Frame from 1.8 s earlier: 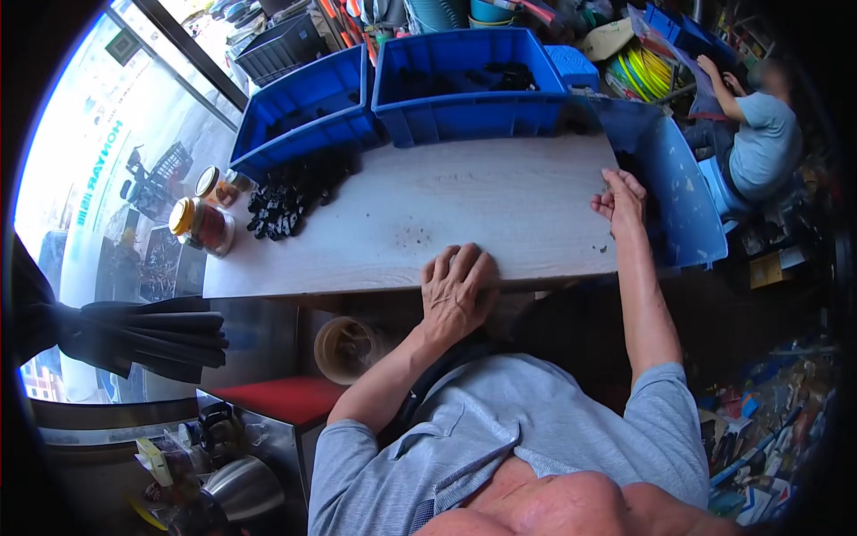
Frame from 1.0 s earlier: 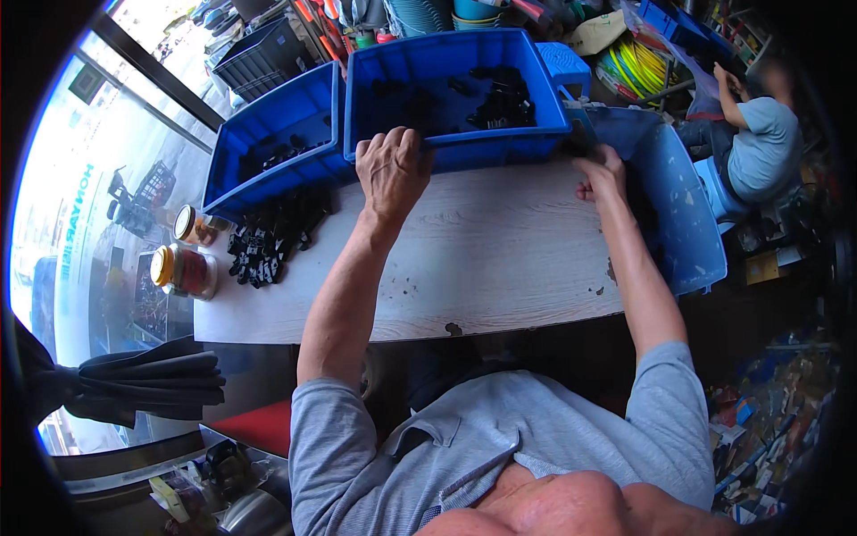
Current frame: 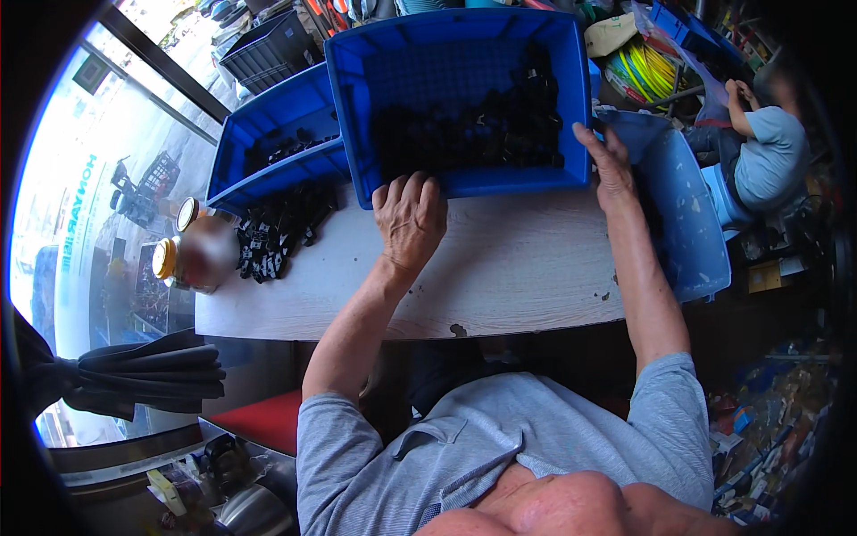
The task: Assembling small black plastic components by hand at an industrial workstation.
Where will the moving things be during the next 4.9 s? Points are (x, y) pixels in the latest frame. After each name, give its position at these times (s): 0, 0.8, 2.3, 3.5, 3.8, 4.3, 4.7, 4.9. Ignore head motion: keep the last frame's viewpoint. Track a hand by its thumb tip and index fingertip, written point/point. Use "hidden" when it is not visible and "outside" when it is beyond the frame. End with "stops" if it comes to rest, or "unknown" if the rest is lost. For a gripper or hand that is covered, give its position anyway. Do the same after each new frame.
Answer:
large blue plastic crate: (459, 107) (460, 116) (469, 92) stops
heap of black plastic housings: (482, 131) (488, 146) (488, 119) (482, 127) (484, 131) (481, 141) (482, 152) (479, 153)
left hand: (440, 196)/(434, 179) (555, 95)/(557, 59) (463, 113)/(441, 81) (468, 141)/(441, 119) (480, 153)/(457, 131) (460, 131)/(442, 123) stops
right hand: (581, 128)/(581, 117) (569, 142)/(578, 133) (565, 117)/(570, 115) (560, 115)/(568, 115) (561, 115)/(564, 123) stops

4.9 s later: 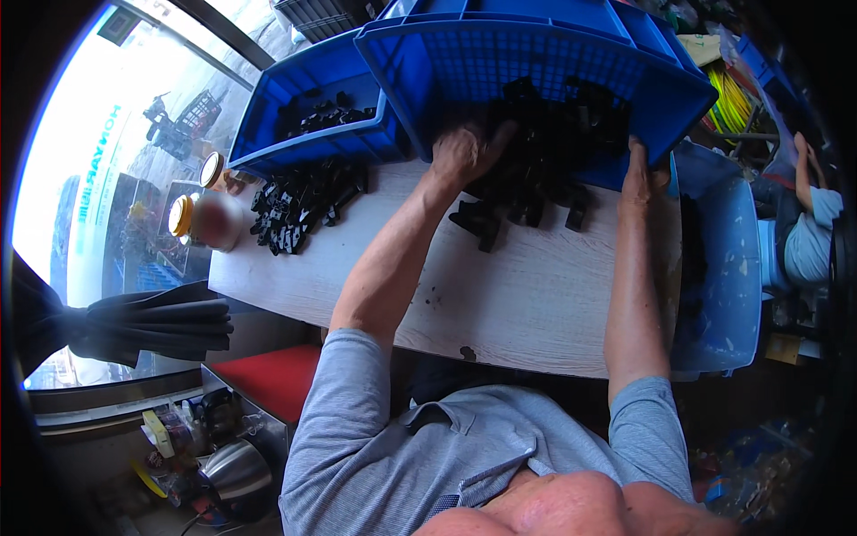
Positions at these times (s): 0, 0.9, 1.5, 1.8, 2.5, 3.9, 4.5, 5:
heap of black plastic housings: (538, 155) (546, 179) (555, 203) (555, 210) (535, 233) stops
left hand: (516, 128)/(499, 111) (550, 132)/(536, 106) (593, 136)/(579, 99) (619, 149)/(613, 109) (555, 179)/(549, 160) (608, 173)/(614, 145) (580, 197)/(574, 176) (533, 186)/(521, 162)
right hand: (635, 138)/(637, 143) (630, 140)/(632, 140) (634, 137)/(639, 138) (634, 133)/(642, 135) (631, 132)/(638, 138) (635, 133)/(641, 137) (636, 131)/(644, 130) (643, 128)/(660, 124)

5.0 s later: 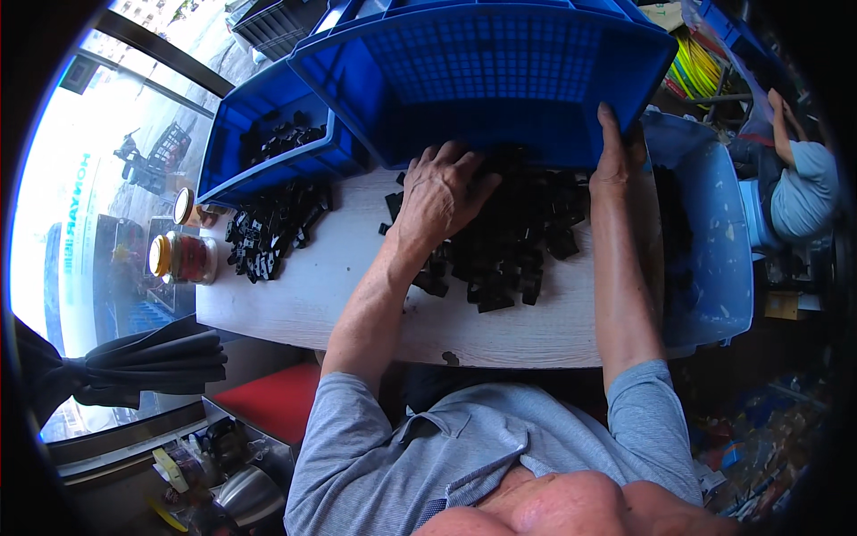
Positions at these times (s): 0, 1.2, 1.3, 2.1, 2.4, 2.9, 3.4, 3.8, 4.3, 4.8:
large blue plastic crate: (482, 78) (483, 77) (477, 78) (478, 99) (476, 109) (473, 109) (474, 108) (479, 127) stops
left hand: (493, 181)/(478, 158) (463, 309)/(448, 261) (472, 325)/(456, 269) (493, 305)/(467, 243) (492, 303)/(466, 242) (492, 304)/(465, 243) (493, 303)/(460, 242) (437, 260)/(409, 230) (311, 228)/(302, 217) (303, 238)/(297, 230)
right hand: (602, 104)/(620, 97) (602, 96)/(619, 94) (599, 94)/(615, 92) (606, 94)/(616, 93) (602, 97)/(611, 97) (597, 97)/(607, 94) (596, 89)/(607, 87) (621, 86)/(627, 98) (622, 215)/(621, 206) (556, 275)/(569, 256)

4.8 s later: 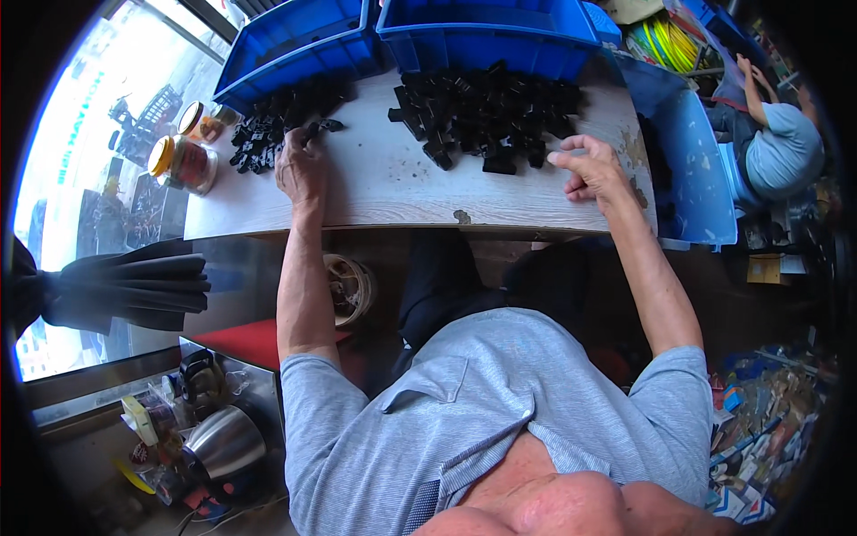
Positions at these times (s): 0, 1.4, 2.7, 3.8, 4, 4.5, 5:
small black plastic insert: (307, 133) (513, 177) hidden hidden hidden hidden hidden
black plastic housing: (538, 157) (546, 172) (560, 177) (615, 138) (640, 142) hidden hidden
small black plastic insert: (331, 126) (331, 126) (331, 126) (342, 128) (344, 128) (358, 130) (369, 134)
left hand: (309, 139)/(304, 133) (511, 191)/(511, 168) (537, 198)/(553, 174) (326, 128)/(336, 105) (331, 134)/(340, 115) (355, 130)/(346, 123) (366, 149)/(362, 135)
right hand: (552, 154)/(561, 147) (556, 188)/(565, 181) (563, 191)/(549, 174) (614, 147)/(618, 142) (619, 140)/(629, 129) (546, 164)/(549, 141) (536, 168)/(538, 145)

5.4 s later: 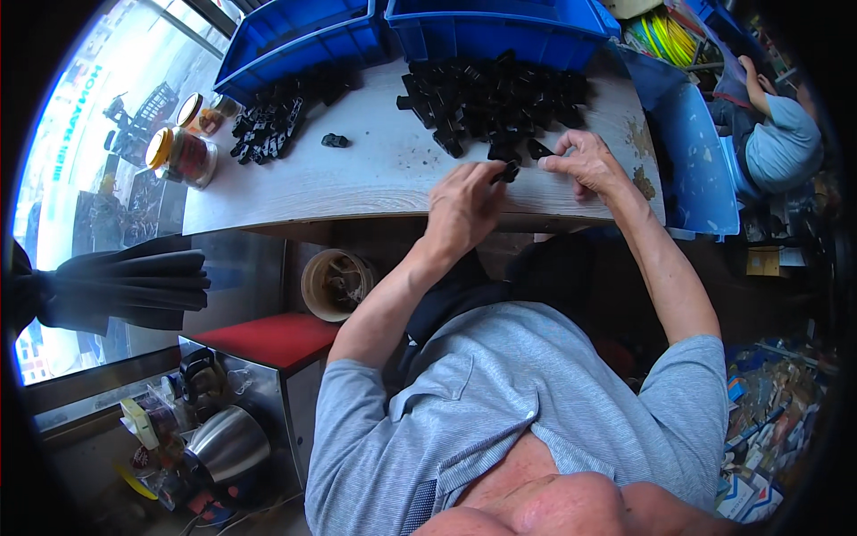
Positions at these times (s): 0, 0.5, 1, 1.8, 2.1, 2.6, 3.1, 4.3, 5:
small black plastic insert: (508, 173) (503, 154) hidden hidden hidden hidden hidden hidden hidden
black plastic housing: (538, 150) (531, 165) (548, 165) (538, 167) (602, 127) (618, 108) stops
small black plastic insert: (336, 141) (336, 141) (336, 141) (336, 141) (339, 140) (377, 144) (386, 150) hidden hidden
black plastic housing: hidden hidden hidden hidden (513, 146) (513, 146) (510, 158) (536, 162) (538, 152)
left hand: (497, 186)/(501, 165) (509, 161)/(508, 142) (527, 179)/(541, 157) (483, 179)/(498, 140) (334, 146)/(341, 125) (381, 150)/(381, 118) (381, 165)/(383, 147) (509, 181)/(527, 153) (306, 116)/(300, 99)
right hand: (543, 160)/(559, 155) (549, 172)/(554, 156) (551, 175)/(541, 160) (546, 179)/(547, 166) (605, 133)/(608, 128) (545, 149)/(551, 142) (523, 151)/(527, 152) (533, 177)/(525, 158) (542, 163)/(551, 153)

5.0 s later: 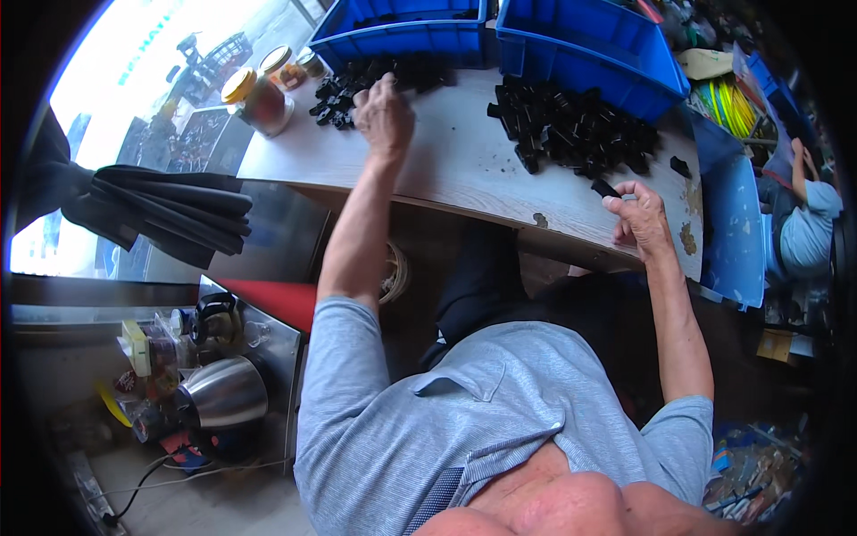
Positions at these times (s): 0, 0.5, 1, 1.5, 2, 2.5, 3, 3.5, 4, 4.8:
small black plastic insert: hidden (444, 119) (466, 144) (489, 157) (577, 183) hidden hidden hidden hidden hidden
black plastic housing: hidden hidden hidden (593, 175) (587, 187) (600, 198) (608, 201) (611, 203) (606, 203) (601, 201)
left hand: (402, 95)/(401, 77) (436, 128)/(442, 114) (458, 152)/(464, 133) (481, 166)/(490, 147) (568, 192)/(577, 174) (576, 197)/(593, 184) (585, 203)/(604, 192) (587, 208)/(608, 195) (586, 206)/(606, 194) (574, 213)/(596, 196)
right hand: (608, 200)/(616, 194) (685, 188)/(689, 186) (594, 181)/(600, 169) (597, 191)/(604, 181) (591, 199)/(595, 190) (599, 208)/(599, 190) (602, 214)/(597, 197) (605, 215)/(600, 197) (600, 215)/(598, 197) (596, 212)/(592, 195)

